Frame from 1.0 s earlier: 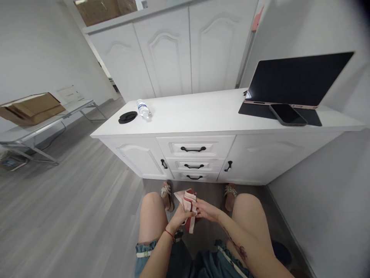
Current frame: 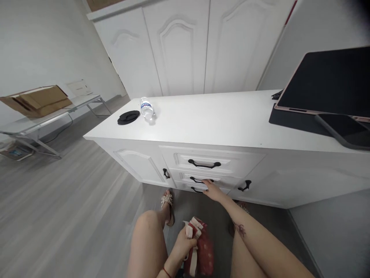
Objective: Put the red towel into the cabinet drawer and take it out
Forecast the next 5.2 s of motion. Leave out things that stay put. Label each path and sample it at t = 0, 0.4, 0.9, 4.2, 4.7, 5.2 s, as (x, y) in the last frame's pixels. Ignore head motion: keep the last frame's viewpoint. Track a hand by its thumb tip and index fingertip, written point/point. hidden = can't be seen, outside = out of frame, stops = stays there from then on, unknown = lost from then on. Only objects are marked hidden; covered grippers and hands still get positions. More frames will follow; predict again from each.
red towel with white trim: (199, 246) (198, 241) (197, 257) (215, 182) (221, 203) (201, 204)
white drawer with black handle: (201, 180) (202, 183) (203, 190) (201, 213) stops
left hand: (199, 243)/(198, 231) (197, 244)/(200, 234) (191, 249)/(189, 242) (222, 186)/(222, 182) (218, 207)/(227, 209) (196, 214)/(205, 208)
right hand: (204, 191)/(200, 181) (203, 194)/(200, 185) (202, 208)/(200, 197) (200, 249)/(196, 235) (200, 246)/(196, 232) (199, 243)/(195, 229)

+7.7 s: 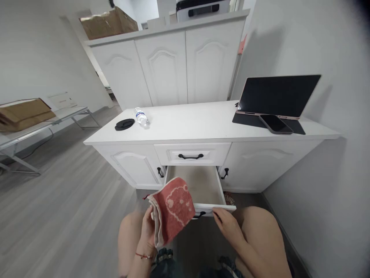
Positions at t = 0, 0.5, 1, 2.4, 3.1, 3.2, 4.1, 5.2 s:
red towel with white trim: (172, 211) (168, 226) hidden (215, 198) (181, 205) (174, 205) hidden (195, 198)
white drawer with black handle: (194, 197) (192, 198) (192, 193) (196, 186) (194, 188) (193, 188) (195, 186) (195, 184)
left hand: (157, 203)/(162, 202) (163, 228)/(157, 221) unknown
right hand: (214, 215)/(210, 212) (215, 207)/(212, 204) (212, 198)/(211, 195) (237, 189)/(235, 185) (217, 193)/(214, 189) (216, 193)/(213, 189) (221, 192)/(218, 189) (221, 191)/(217, 188)

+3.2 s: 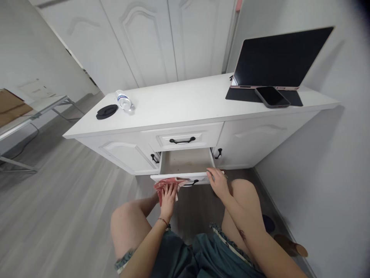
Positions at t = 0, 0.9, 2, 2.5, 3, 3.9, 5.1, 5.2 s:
red towel with white trim: (169, 188) hidden (188, 180) (172, 186) (156, 193) (171, 196) (194, 206) (195, 210)
white drawer with black handle: (185, 171) (187, 169) (187, 168) (187, 170) (187, 170) (185, 160) stops
right hand: (208, 173)/(206, 170) (213, 173)/(210, 169) (213, 171)/(209, 169) (201, 176)/(198, 174) (188, 187)/(185, 183) (186, 166)/(184, 166) (195, 196)/(194, 189) (196, 199)/(196, 192)

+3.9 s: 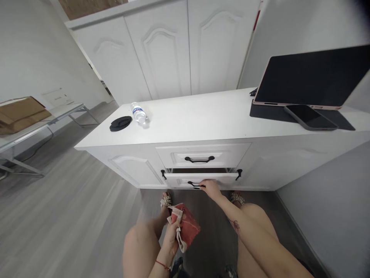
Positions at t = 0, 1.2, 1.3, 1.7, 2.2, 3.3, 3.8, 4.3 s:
red towel with white trim: (184, 225) (215, 246) (217, 251) (215, 251) (214, 249) hidden hidden (188, 238)
left hand: (184, 219)/(181, 216) (214, 248)/(211, 233) (216, 254)/(211, 235) (216, 258)/(207, 234) (209, 242)/(204, 227) unknown
right hand: (201, 187)/(198, 185) (216, 232)/(213, 220) (218, 236)/(216, 224) (223, 234)/(219, 224) (216, 240)/(212, 233) unknown

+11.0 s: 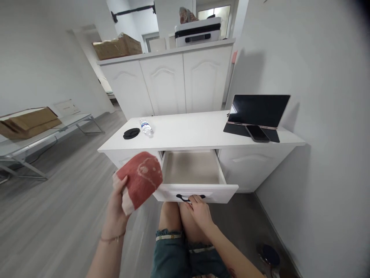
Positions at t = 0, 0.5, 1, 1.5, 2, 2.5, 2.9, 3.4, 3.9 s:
red towel with white trim: (139, 180) (153, 198) (178, 186) (212, 182) (226, 194) (208, 201) (188, 199) (164, 197) (171, 187)
left hand: (132, 178)/(132, 172) (162, 196)/(158, 191) (191, 196)/(192, 191) (218, 199)/(222, 196) (227, 207)/(231, 202) (206, 209)/(217, 206) unknown
right hand: (187, 202)/(188, 202) (189, 205)/(186, 198) (199, 211)/(196, 199) (214, 219)/(215, 208) (251, 214)/(255, 210) (220, 196)/(216, 185) (216, 190)/(213, 179) (214, 188)/(212, 178) (213, 188)/(211, 177)

